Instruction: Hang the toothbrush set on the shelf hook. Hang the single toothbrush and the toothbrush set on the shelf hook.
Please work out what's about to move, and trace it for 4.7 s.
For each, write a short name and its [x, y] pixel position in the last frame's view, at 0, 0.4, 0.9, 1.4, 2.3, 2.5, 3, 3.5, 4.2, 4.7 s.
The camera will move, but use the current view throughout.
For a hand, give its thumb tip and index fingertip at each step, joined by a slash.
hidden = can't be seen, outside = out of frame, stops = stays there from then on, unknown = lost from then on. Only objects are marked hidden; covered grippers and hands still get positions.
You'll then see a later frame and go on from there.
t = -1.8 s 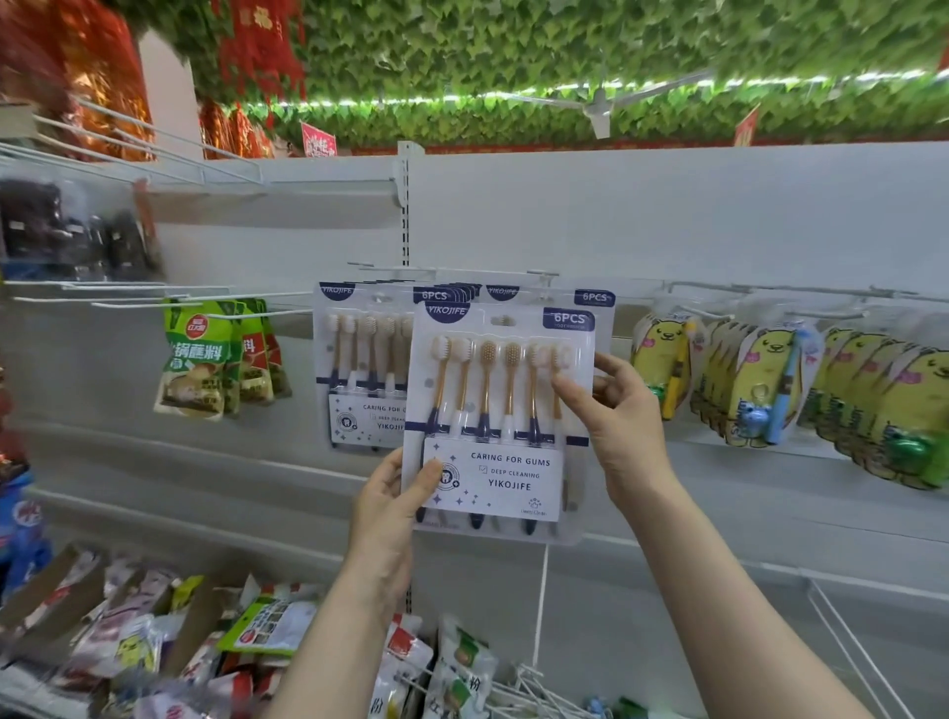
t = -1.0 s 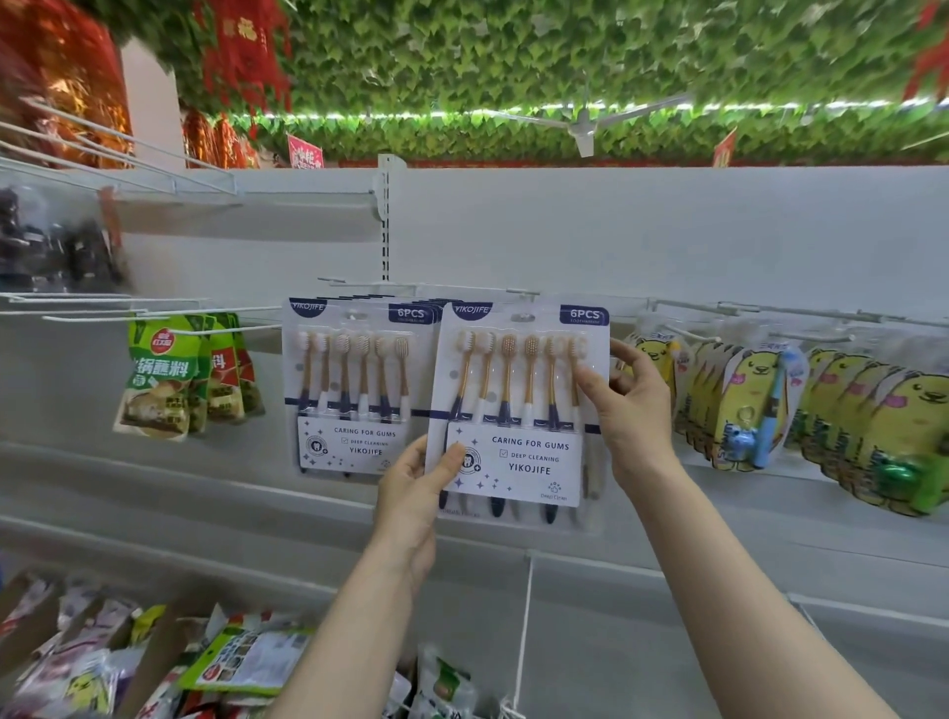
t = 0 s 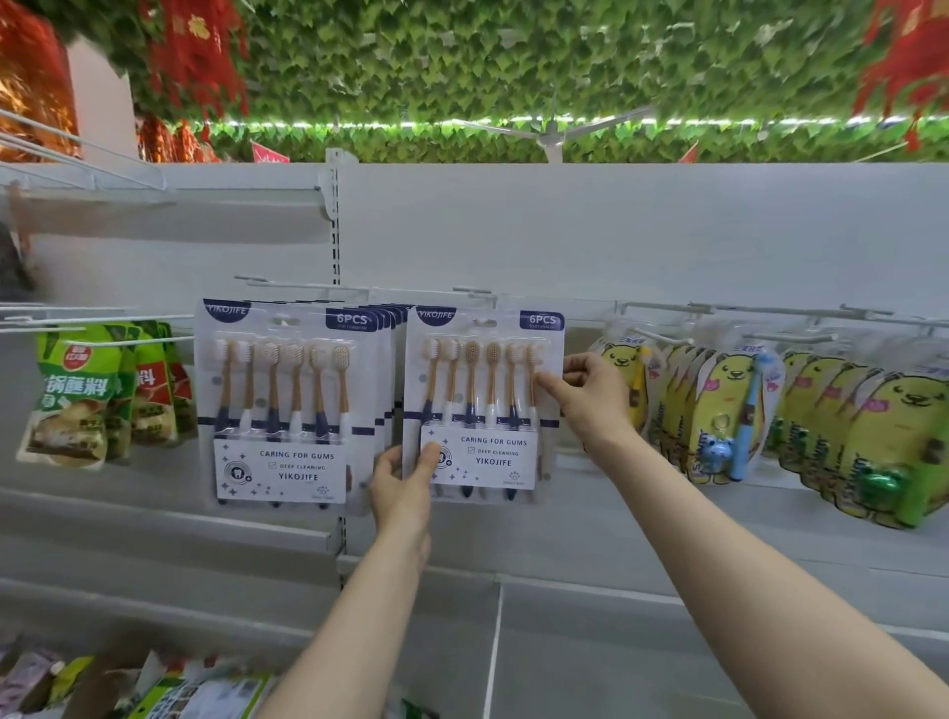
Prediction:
left hand: [435, 444]/[407, 445] [437, 458]/[390, 480] [666, 542]/[601, 464] outside outside outside outside outside outside outside
right hand: [537, 373]/[556, 367] [554, 398]/[582, 378] [797, 533]/[795, 474] outside outside outside outside outside outside outside

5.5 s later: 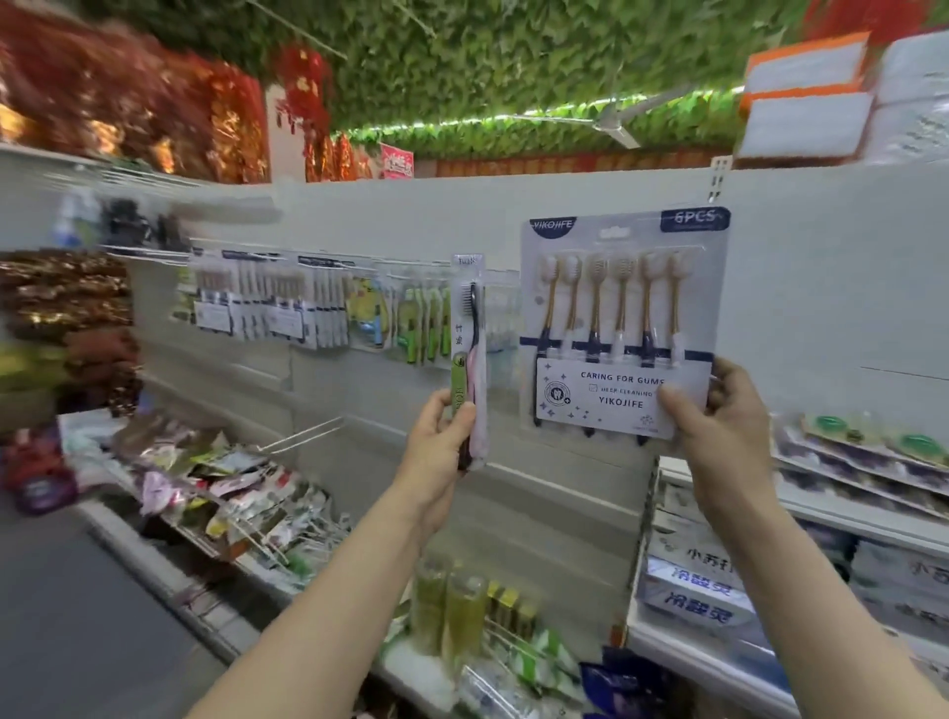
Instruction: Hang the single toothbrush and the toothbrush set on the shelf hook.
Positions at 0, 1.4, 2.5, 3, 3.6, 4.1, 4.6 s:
six-piece toothbrush set: [620, 326] [277, 306] [305, 306] [283, 302] [283, 302] hidden hidden
single black and pink toothbrush pack: [467, 363] [181, 277] [205, 293] [294, 315] [481, 369] [591, 397] [602, 368]
left hand: [473, 409]/[476, 402] [186, 300]/[193, 295] [208, 317]/[211, 311] [294, 342]/[297, 336] [480, 408]/[484, 398] [584, 441]/[587, 434] [604, 410]/[604, 403]
right hand: [663, 384]/[694, 354] [258, 317]/[269, 306] [276, 310]/[292, 307] [299, 270]/[305, 272] [488, 338]/[496, 338] [601, 358]/[614, 361] [608, 332]/[617, 336]

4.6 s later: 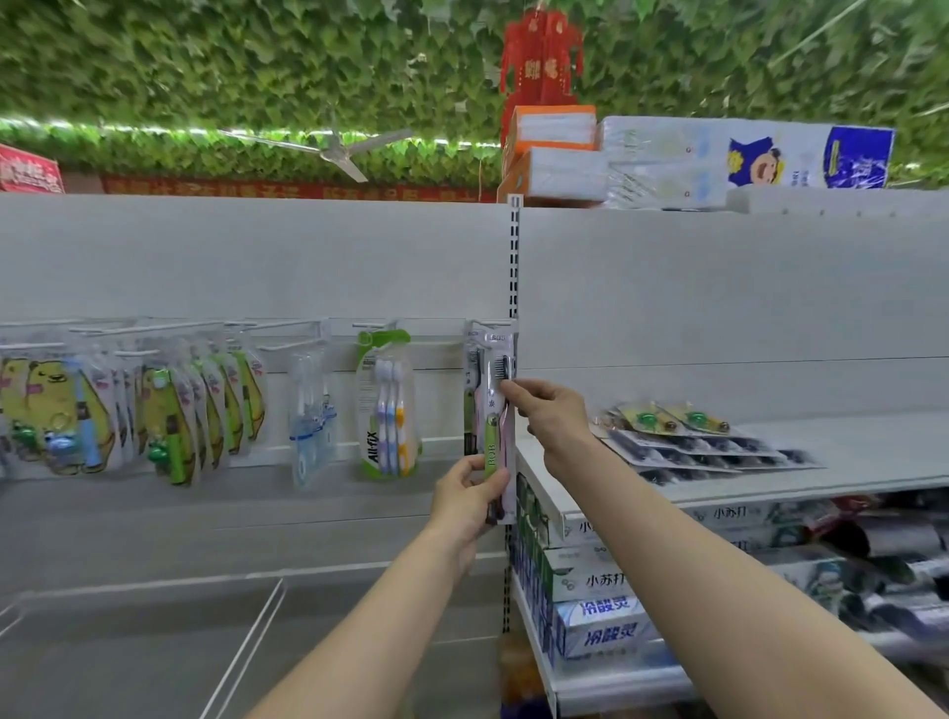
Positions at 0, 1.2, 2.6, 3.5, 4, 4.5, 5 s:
single black and pink toothbrush pack: [498, 424] [481, 396] stops
yellow cartoon bear toothbrush pack: [647, 420] [647, 420] [647, 420] [647, 410] [706, 414] [701, 564] outside
yellow cartoon bear toothbrush pack: [697, 420] [697, 420] [697, 420] [724, 409] [796, 388] [766, 493] [420, 591]
left hand: [508, 472]/[501, 462] [482, 436]/[458, 427] [695, 416]/[643, 419] [658, 409]/[632, 416] [737, 443]/[709, 433] [763, 638]/[713, 629] outside
right hand: [498, 382]/[504, 384] [495, 385]/[499, 378] [776, 401]/[771, 400] [727, 418]/[742, 419] [814, 413]/[807, 408] [798, 544]/[783, 521] [463, 685]/[467, 643]

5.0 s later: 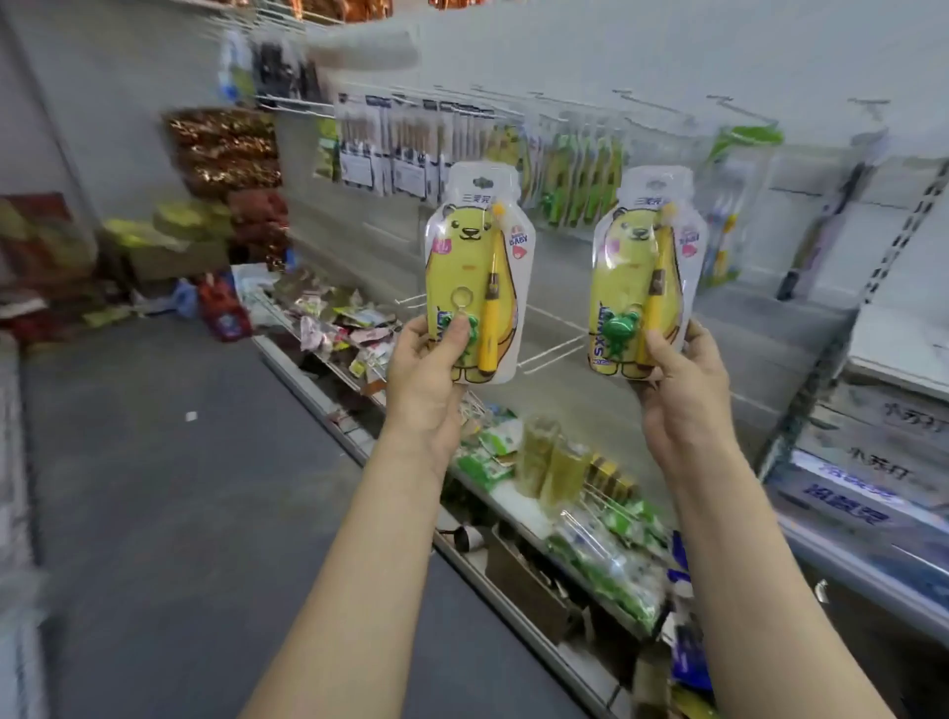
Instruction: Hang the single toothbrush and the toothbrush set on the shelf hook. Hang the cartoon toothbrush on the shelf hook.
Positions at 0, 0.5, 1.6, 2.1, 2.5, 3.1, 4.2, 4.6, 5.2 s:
yellow cartoon bear toothbrush pack: [477, 277] [348, 239] [391, 158] [402, 160] [419, 158] [424, 164] [431, 155] [443, 159] [477, 158]
yellow cartoon bear toothbrush pack: [645, 276] [481, 222] [442, 162] [455, 162] [479, 161] [490, 158] hidden hidden hidden
left hand: [469, 323]/[456, 315] [339, 263]/[335, 260] [377, 173]/[381, 173] [386, 172]/[393, 173] [406, 174]/[408, 172] [411, 180]/[414, 178] [423, 175]/[423, 172] [433, 172]/[433, 168] [470, 176]/[466, 172]
right hand: [644, 335]/[658, 315] [474, 260]/[486, 251] [434, 186]/[445, 179] [444, 187]/[455, 180] [467, 186]/[483, 183] [478, 181]/[492, 194] [438, 131]/[445, 129] [454, 134]/[464, 134] [486, 136]/[495, 141]

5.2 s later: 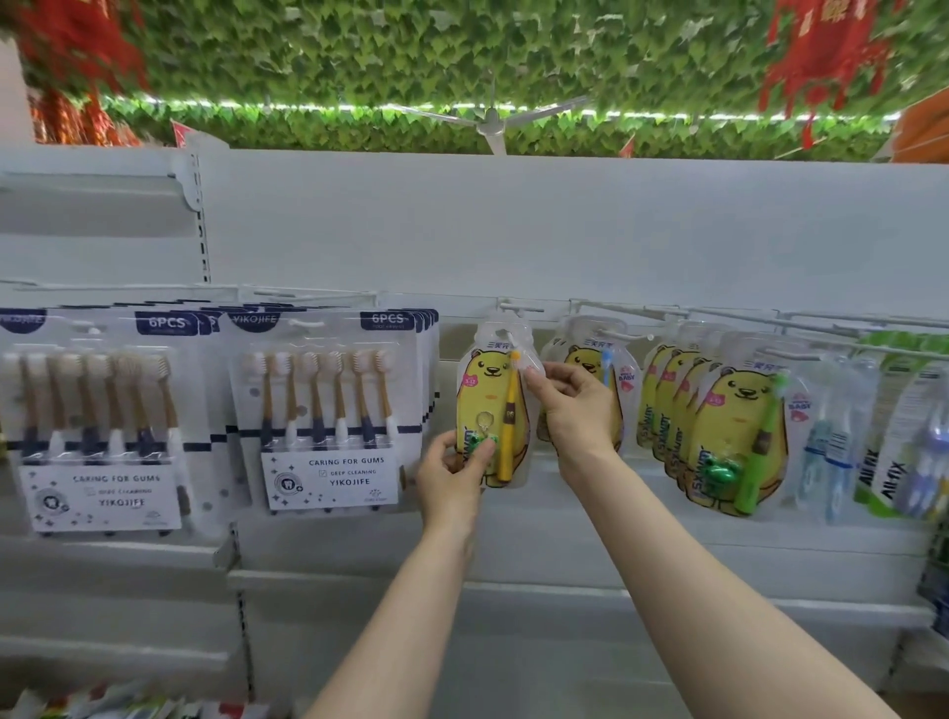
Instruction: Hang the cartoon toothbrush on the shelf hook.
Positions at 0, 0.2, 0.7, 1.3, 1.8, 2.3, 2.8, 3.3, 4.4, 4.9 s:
left hand: [492, 440]/[476, 434] [493, 437]/[478, 430] [494, 439]/[479, 432] [522, 483]/[453, 460] [788, 573]/[688, 490] outside outside outside outside outside
right hand: [528, 368]/[537, 371] [526, 366]/[536, 368] [529, 366]/[538, 366] [567, 415]/[586, 402] outside/[928, 513] outside outside outside outside outside

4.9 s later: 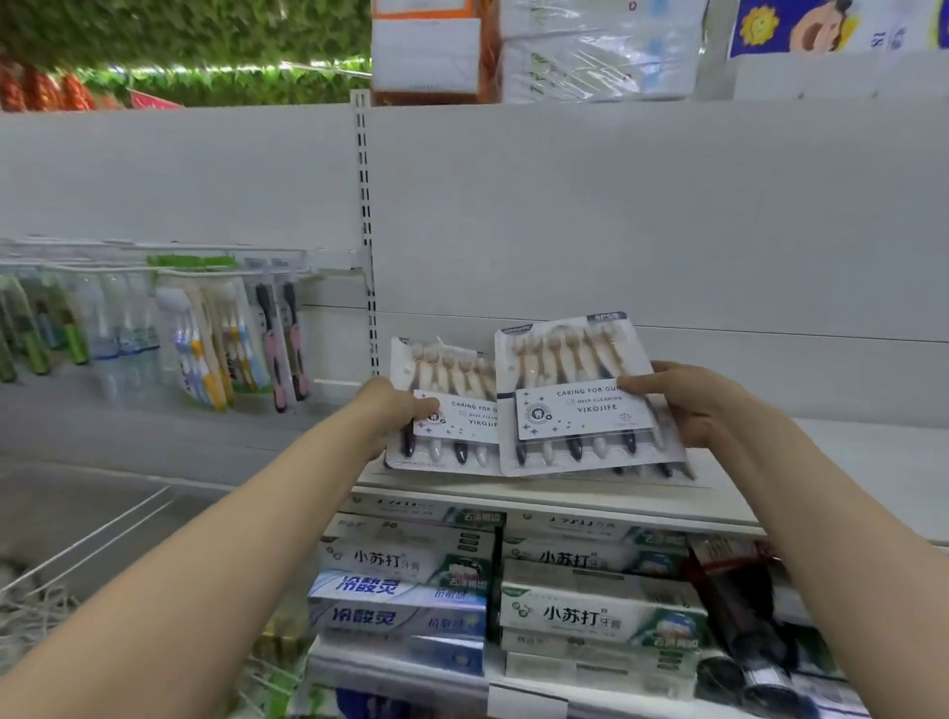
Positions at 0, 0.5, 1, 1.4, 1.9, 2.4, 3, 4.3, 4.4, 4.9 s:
six-piece toothbrush set: [581, 396] [487, 322] [182, 296] outside outside outside outside outside outside outside
six-piece toothbrush set: [452, 408] [256, 398] outside outside outside outside outside outside outside outside
left hand: [443, 399]/[408, 400] [217, 440]/[181, 422] outside outside outside outside outside outside outside outside
right hand: [616, 392]/[615, 383] [515, 354]/[526, 342] [179, 350]/[214, 349] outside outside outside outside outside outside outside

